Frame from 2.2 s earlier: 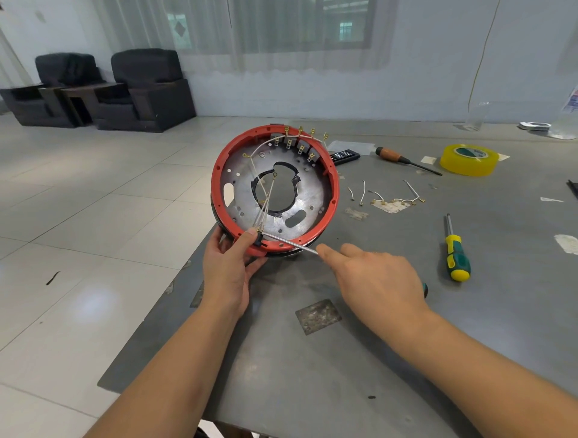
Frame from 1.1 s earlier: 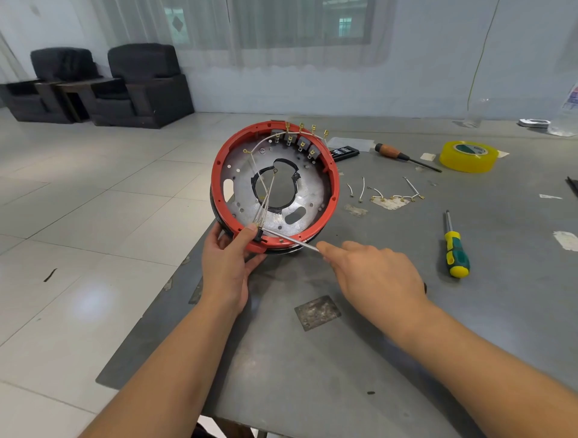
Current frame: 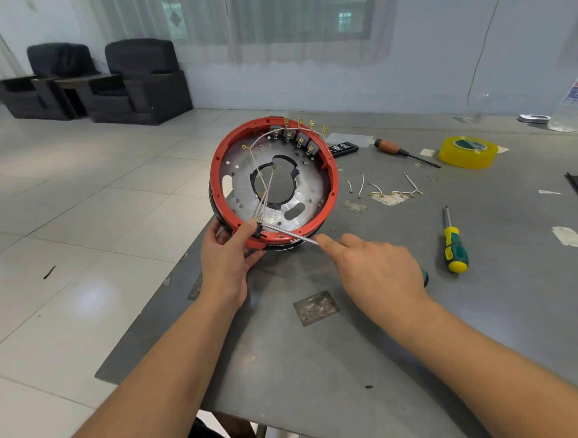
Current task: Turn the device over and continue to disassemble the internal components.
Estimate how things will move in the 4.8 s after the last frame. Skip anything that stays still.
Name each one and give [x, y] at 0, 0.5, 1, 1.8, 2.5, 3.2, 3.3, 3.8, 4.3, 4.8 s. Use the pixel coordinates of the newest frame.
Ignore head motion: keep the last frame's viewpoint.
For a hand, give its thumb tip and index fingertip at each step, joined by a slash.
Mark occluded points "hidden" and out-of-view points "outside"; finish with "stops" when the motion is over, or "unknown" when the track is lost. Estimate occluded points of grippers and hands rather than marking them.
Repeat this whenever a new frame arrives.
round red and black device housing: [274, 183] [274, 183] [273, 183] [290, 183] [297, 185] stops
teal-handled flathead screwdriver: [343, 252] [341, 253] [355, 260] [337, 277] stops
long white wire with several brass terminals: [282, 128] [281, 129] [280, 128] [306, 129] [328, 134] [343, 152] [340, 150] [346, 145] [331, 137] [330, 137]
short white wire with ring terminal: [267, 191] [267, 192] [265, 192] [283, 198] [285, 207] [289, 201] [290, 201] [292, 202] [286, 206] [283, 210]
left hand: [252, 221]/[235, 213] [252, 220]/[234, 213] [252, 221]/[239, 212] [268, 227]/[243, 212] stops
right hand: [354, 268]/[323, 242] [365, 284]/[331, 242] [359, 258]/[351, 256] [308, 219]/[302, 219] [287, 186]/[286, 187] [298, 179]/[296, 174] [296, 175]/[297, 170] [302, 173]/[300, 175] [296, 197]/[292, 188] [286, 179]/[287, 179]

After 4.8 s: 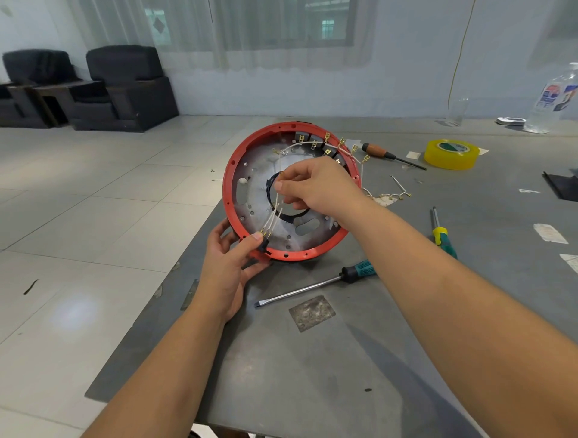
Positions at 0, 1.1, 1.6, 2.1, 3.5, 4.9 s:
round red and black device housing: [291, 191] [290, 190] [290, 192] [291, 191] [287, 224] [288, 233]
long white wire with several brass terminals: [321, 143] [338, 164] [335, 161] [339, 145] [372, 152] [363, 166]
short white wire with ring terminal: [275, 215] [277, 202] [276, 205] [278, 207] [282, 211] hidden
left hand: [264, 236]/[240, 219] [262, 235]/[239, 221] [261, 233]/[240, 222] [262, 236]/[241, 225] [267, 221]/[245, 236] [323, 180]/[331, 186]
right hand: [279, 185]/[279, 185] [280, 224]/[282, 210] [281, 216]/[276, 202] [298, 191]/[295, 182] [319, 207]/[313, 212] [382, 175]/[378, 175]

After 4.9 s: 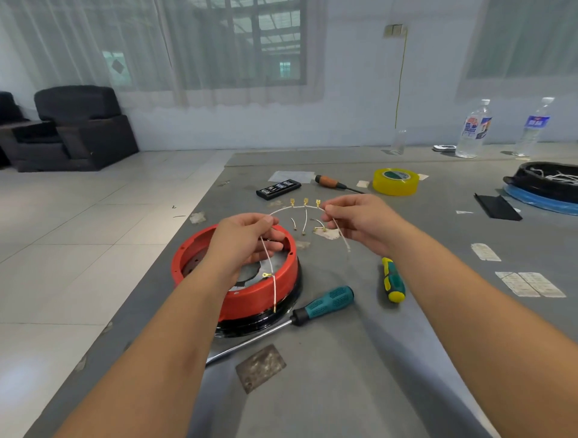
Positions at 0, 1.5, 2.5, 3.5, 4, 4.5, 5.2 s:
round red and black device housing: [238, 277] [238, 277] [243, 274] [229, 239] [229, 231] [209, 229] [207, 227]
teal-handled flathead screwdriver: [280, 326] [280, 326] [280, 326] [280, 326] [280, 326] [282, 325] [282, 289]
long white wire with several brass terminals: [299, 207] [336, 213] stops
short white wire with ring terminal: hidden hidden [228, 262] [227, 245] [228, 240] [211, 238] [210, 236]
left hand: [268, 219]/[277, 224] [255, 242]/[259, 244] [216, 214]/[228, 208] [200, 259]/[198, 264] [212, 270]/[191, 253] [198, 266]/[167, 260] [198, 266]/[163, 258]
right hand: [326, 210]/[322, 210] [368, 225]/[374, 222] [276, 253]/[286, 263] [287, 227]/[280, 227] [281, 219]/[277, 217] [305, 298]/[299, 293] [314, 265]/[315, 252]

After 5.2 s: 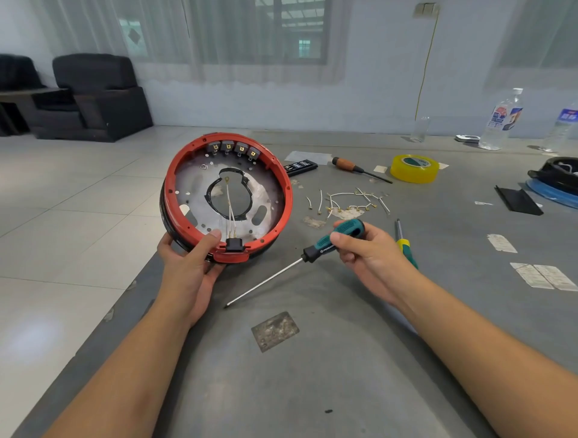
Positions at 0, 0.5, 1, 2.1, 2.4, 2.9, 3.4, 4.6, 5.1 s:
round red and black device housing: [227, 198] [233, 196] [238, 195] [245, 193] [238, 192] [237, 193] [227, 193] [214, 190] [223, 190]
teal-handled flathead screwdriver: [299, 260] [309, 237] [315, 225] [317, 221] [313, 219] [312, 243] [307, 247] [306, 256] [305, 244]
short white wire with ring terminal: [230, 207] [234, 208] [232, 210] [238, 215] [233, 214] [232, 221] [223, 223] [214, 216] [221, 220]
left hand: [218, 234]/[185, 224] [219, 239]/[200, 220] [207, 233]/[210, 233] [227, 250]/[220, 236] [227, 249]/[215, 234] [223, 255]/[204, 229] [218, 252]/[198, 232] [214, 249]/[200, 239] [217, 248]/[204, 236]
right hand: [332, 240]/[332, 229] [341, 219]/[346, 215] [345, 210]/[360, 208] [348, 207]/[362, 196] [341, 209]/[364, 196] [339, 242]/[322, 234] [328, 248]/[311, 235] [328, 262]/[317, 249] [330, 246]/[315, 236]

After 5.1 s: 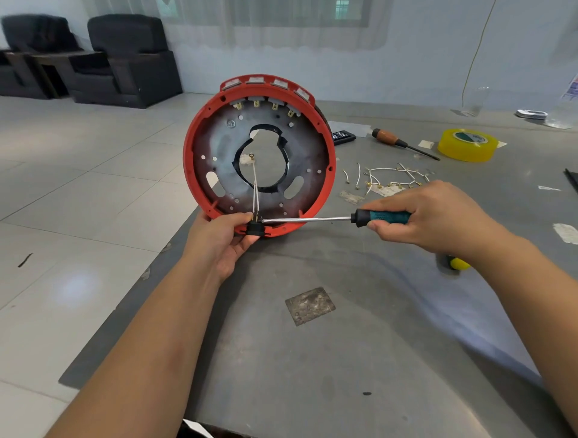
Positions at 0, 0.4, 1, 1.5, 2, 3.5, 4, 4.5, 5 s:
round red and black device housing: [259, 156] [271, 161] [261, 156] stops
teal-handled flathead screwdriver: [348, 219] [349, 211] [346, 235] [345, 241] [347, 224] [329, 268] stops
short white wire with ring terminal: [256, 188] [265, 196] [256, 187] [254, 185] [255, 184] [255, 185] [258, 185] [255, 180] [305, 188]
right hand: [376, 223]/[359, 210] [376, 209]/[359, 201] [371, 243]/[359, 229] [369, 252]/[358, 240] [372, 229]/[360, 216] [356, 270]/[354, 259] [290, 209]/[286, 212] [259, 207]/[259, 211] [305, 210]/[306, 211]

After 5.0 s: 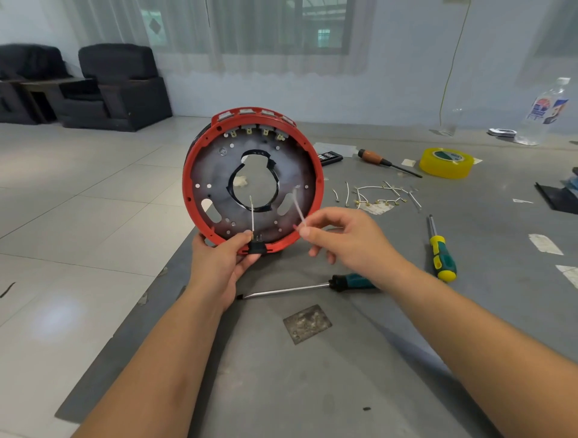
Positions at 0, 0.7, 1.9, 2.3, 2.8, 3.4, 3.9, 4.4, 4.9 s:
round red and black device housing: [253, 181] [249, 181] [252, 180] [256, 180] [254, 179] [263, 181] [262, 180] [270, 181] [279, 182]
teal-handled flathead screwdriver: [322, 285] [322, 285] [322, 285] [322, 285] [321, 286] [319, 248] [327, 243] [356, 208] [348, 203]
short white wire with ring terminal: [299, 210] [324, 191] [325, 194] [325, 194] [325, 194] hidden hidden hidden hidden
left hand: [251, 231]/[230, 222] [250, 224]/[224, 223] [249, 230]/[235, 224] [253, 236]/[240, 224] [251, 236]/[236, 223] [256, 239]/[238, 226] [255, 238]/[244, 229] [257, 239]/[251, 231] [259, 240]/[254, 232]
right hand: [300, 231]/[301, 232] [327, 197]/[330, 198] [292, 224]/[300, 216] [297, 228]/[310, 217] [351, 294]/[340, 269] [350, 227]/[358, 217] [348, 225]/[369, 213] [383, 196]/[401, 187] [371, 186]/[387, 169]

